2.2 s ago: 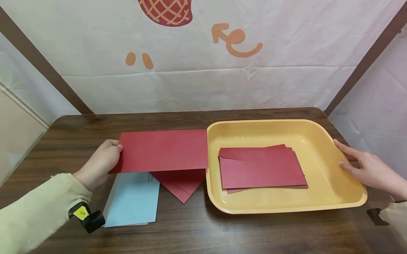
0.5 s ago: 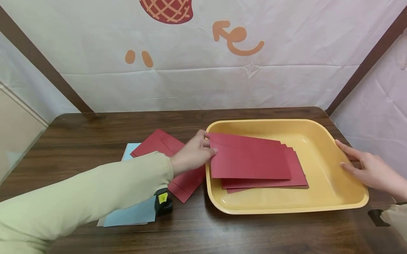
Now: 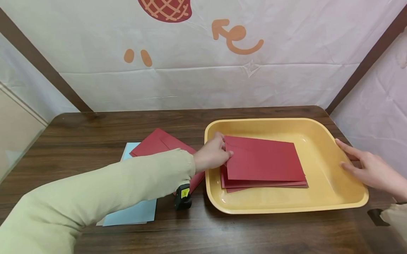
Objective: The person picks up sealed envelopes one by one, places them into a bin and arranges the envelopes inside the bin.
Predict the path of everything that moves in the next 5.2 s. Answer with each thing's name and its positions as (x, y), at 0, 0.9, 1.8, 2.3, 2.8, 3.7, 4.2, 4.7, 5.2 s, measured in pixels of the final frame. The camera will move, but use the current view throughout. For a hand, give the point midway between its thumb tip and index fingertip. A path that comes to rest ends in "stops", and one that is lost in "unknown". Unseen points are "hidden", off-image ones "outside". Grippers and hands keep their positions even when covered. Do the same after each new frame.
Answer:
red envelope: (167, 146) (167, 146) (167, 146) (167, 146) (167, 146) (162, 161) stops
left hand: (222, 147) (219, 155) (220, 149) (195, 151) (172, 163) (162, 167) (159, 168) (139, 157) (128, 162)

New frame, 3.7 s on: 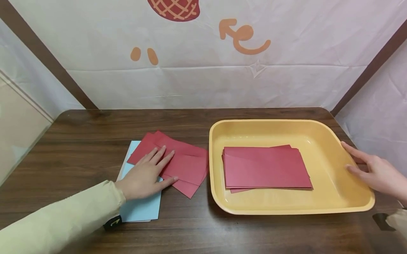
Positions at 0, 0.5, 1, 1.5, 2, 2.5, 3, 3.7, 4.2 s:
red envelope: (170, 159) (166, 160) (167, 160) (167, 160) (164, 160) (162, 160) (162, 160) (158, 149) (163, 139)
left hand: (167, 165) (164, 166) (144, 155) (133, 160) (129, 160) (127, 159) (120, 154) (112, 141) (116, 134)

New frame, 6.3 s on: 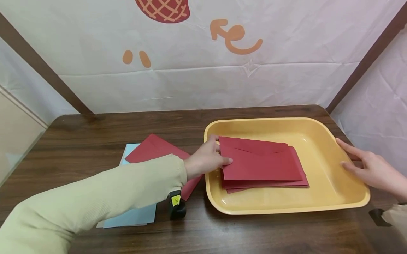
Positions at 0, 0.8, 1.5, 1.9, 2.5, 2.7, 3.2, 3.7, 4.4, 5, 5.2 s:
red envelope: (163, 150) (163, 150) (163, 150) (163, 150) (163, 150) (163, 150) (163, 150) (164, 166) stops
left hand: (220, 149) (219, 158) (219, 163) (219, 156) (195, 149) (186, 157) (171, 162) (162, 171) (164, 173) (162, 169) (145, 163)

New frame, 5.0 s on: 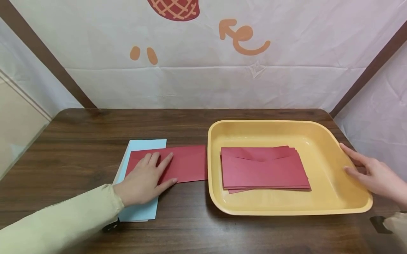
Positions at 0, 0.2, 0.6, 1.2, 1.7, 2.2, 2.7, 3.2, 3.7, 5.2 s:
red envelope: (168, 165) (168, 165) (167, 165) (161, 167) (160, 166) (159, 160) (154, 149) (160, 146) (191, 141) (263, 158)
left hand: (166, 166) (149, 159) (132, 167) (126, 165) (123, 162) (111, 148) (104, 143) (112, 143) (141, 137) (221, 146)

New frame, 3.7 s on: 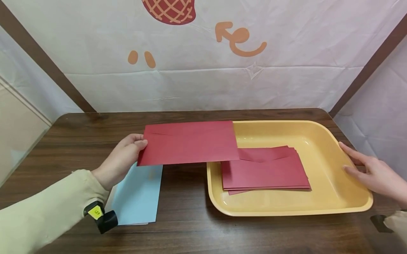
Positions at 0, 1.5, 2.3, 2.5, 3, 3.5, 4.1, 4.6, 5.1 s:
red envelope: (189, 143) (260, 158) (265, 164) stops
left hand: (139, 140) (220, 147) (220, 152) (220, 156) (221, 158) (221, 158) (220, 148) (178, 169) (141, 168)

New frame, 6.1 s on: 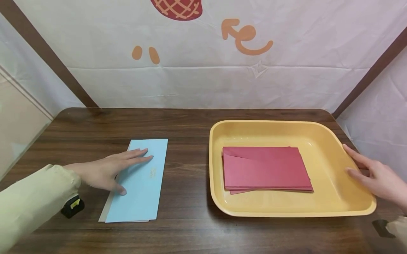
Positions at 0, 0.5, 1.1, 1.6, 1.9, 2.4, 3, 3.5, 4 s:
light blue envelope: (139, 179) (145, 179) (165, 173) (167, 170) (167, 169) (168, 166) stops
left hand: (132, 174) (137, 175) (155, 171) (158, 169) (153, 161) (152, 165) (154, 168) (134, 165) (135, 165)

